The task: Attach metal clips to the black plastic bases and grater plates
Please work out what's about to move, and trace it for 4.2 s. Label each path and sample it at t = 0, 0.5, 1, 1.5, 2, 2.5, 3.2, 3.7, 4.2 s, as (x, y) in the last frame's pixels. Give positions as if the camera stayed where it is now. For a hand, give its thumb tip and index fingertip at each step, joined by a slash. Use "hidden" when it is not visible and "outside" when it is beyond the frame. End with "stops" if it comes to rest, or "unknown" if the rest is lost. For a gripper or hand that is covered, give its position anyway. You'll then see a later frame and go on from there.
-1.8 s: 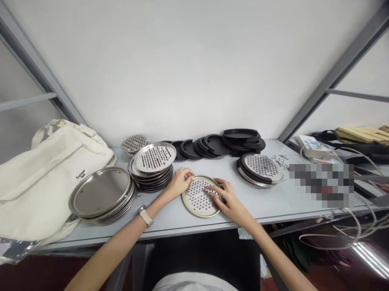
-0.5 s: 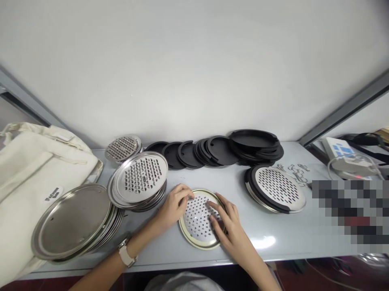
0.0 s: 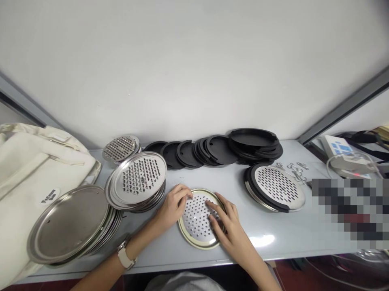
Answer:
left hand: (185, 196)/(194, 199) (184, 196)/(193, 199) (184, 196)/(192, 200) (185, 194)/(192, 196) (185, 196)/(197, 195) (183, 194)/(195, 191) (185, 228)/(198, 222) (115, 227)/(119, 220) (128, 211)/(136, 203)
right hand: (213, 218)/(207, 202) (213, 218)/(208, 199) (213, 217)/(208, 201) (213, 218)/(205, 202) (209, 221)/(201, 206) (212, 220)/(205, 202) (217, 207)/(210, 198) (213, 206)/(207, 198) (214, 206)/(208, 199)

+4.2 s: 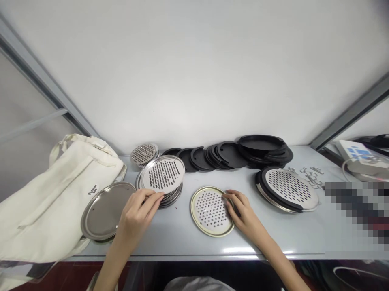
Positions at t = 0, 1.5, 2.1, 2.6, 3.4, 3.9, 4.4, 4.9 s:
slotted silver grater plate: (162, 175) (221, 233) (218, 213) (214, 208) stops
left hand: (158, 199)/(163, 194) (173, 233)/(176, 237) (197, 208)/(196, 211) (198, 211)/(194, 209) (196, 211)/(193, 211) (195, 207)/(194, 203) stops
right hand: (228, 204)/(222, 198) (252, 225)/(249, 202) (231, 200)/(229, 193) (228, 196)/(225, 189) (225, 198)/(223, 189) (226, 193)/(222, 190) stops

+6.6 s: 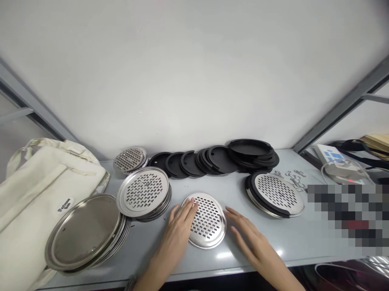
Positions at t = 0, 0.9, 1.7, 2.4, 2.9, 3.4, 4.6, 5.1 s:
slotted silver grater plate: (204, 220) (204, 220) (204, 220) (204, 220) (204, 220) (204, 220) (199, 244) (197, 230)
black plastic base: (250, 148) (250, 148) (250, 148) (250, 148) (250, 148) (254, 146) (227, 191) (202, 207)
metal wire clip: hidden hidden (287, 176) (229, 200) stops
left hand: (183, 220)/(199, 204) (208, 230)/(208, 205) (207, 228)/(208, 204) unknown
right hand: (234, 231)/(225, 213) (291, 173)/(291, 173) (285, 174)/(289, 177) (232, 194)/(230, 195) (263, 139)/(270, 143) (266, 137)/(272, 140) (244, 188)/(247, 186) (219, 200)/(219, 205)

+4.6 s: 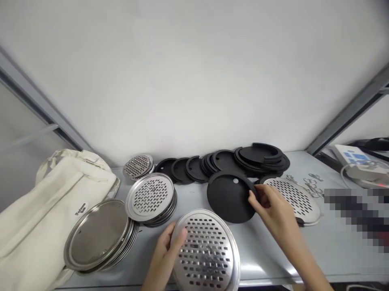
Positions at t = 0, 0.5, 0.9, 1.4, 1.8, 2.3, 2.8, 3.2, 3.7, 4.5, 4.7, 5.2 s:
slotted silver grater plate: (205, 252) (203, 237) (205, 237) (206, 224) (207, 223) (205, 223) (207, 220) (207, 220) (206, 220) (206, 226) (204, 216) (201, 211)
black plastic base: (232, 197) (208, 213) (207, 214) (207, 216) (207, 216) (205, 217) (207, 217) (207, 217) (206, 217) (206, 223) (204, 213) (202, 209)
left hand: (185, 227)/(185, 222) (183, 231)/(186, 227) (192, 236)/(183, 230) (193, 222)/(186, 219) (198, 249)/(178, 219) (199, 247)/(181, 215) (201, 246)/(182, 217) (215, 250)/(200, 210) (215, 251)/(200, 209) (204, 251)/(200, 217) (200, 240)/(197, 209) (230, 229)/(238, 215)
right hand: (250, 194)/(254, 192) (226, 206)/(226, 211) (223, 206)/(218, 200) (223, 203)/(214, 197) (224, 202)/(214, 194) (218, 206)/(210, 196) (227, 203)/(218, 195) (230, 208)/(219, 200) (235, 210)/(220, 200) (239, 210)/(235, 204) (239, 210)/(236, 208) (240, 212)/(236, 214)

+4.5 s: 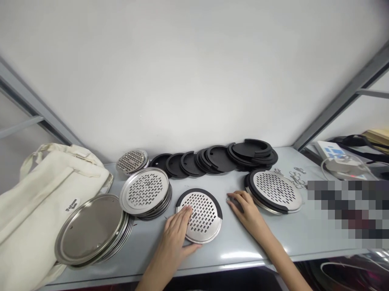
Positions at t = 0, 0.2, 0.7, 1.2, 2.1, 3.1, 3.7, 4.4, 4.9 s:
slotted silver grater plate: (199, 217) (197, 207) (195, 203) stops
black plastic base: (199, 213) (197, 205) (196, 200) stops
metal wire clip: (229, 200) (227, 199) (224, 203) (226, 213) (231, 220) (229, 222) (232, 219) (237, 223) (236, 227)
left hand: (197, 239)/(194, 208) (193, 230)/(191, 201) (222, 218)/(229, 204) (223, 216)/(228, 213) (225, 218)/(223, 223) (224, 218)/(223, 223) (226, 212)/(225, 218) (230, 216)/(227, 222) (228, 219)/(227, 224)
right hand: (230, 201)/(227, 196) (231, 201)/(227, 199) (231, 202)/(228, 204) (233, 213)/(231, 213) (307, 198)/(308, 196) (297, 199)/(294, 190) (300, 192)/(295, 192) (295, 194)/(290, 193) (311, 192)/(307, 189)

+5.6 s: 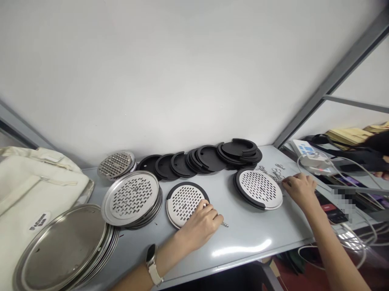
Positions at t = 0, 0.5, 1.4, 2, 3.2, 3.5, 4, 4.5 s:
metal wire clip: (225, 224) (225, 218) (188, 189) (189, 192) stops
small metal hook: (283, 183) (288, 184) (191, 189) (193, 193) stops
left hand: (214, 219)/(215, 226) (219, 216)/(220, 219) (187, 190)/(188, 190) (189, 191)/(191, 195) (189, 190)/(189, 194) (189, 190)/(189, 194) (189, 190)/(187, 194) (187, 193)/(187, 194)
right hand: (283, 182)/(284, 183) (289, 185)/(293, 185) (189, 192)/(193, 191) (196, 195)/(194, 191) (190, 192)/(193, 192) stops

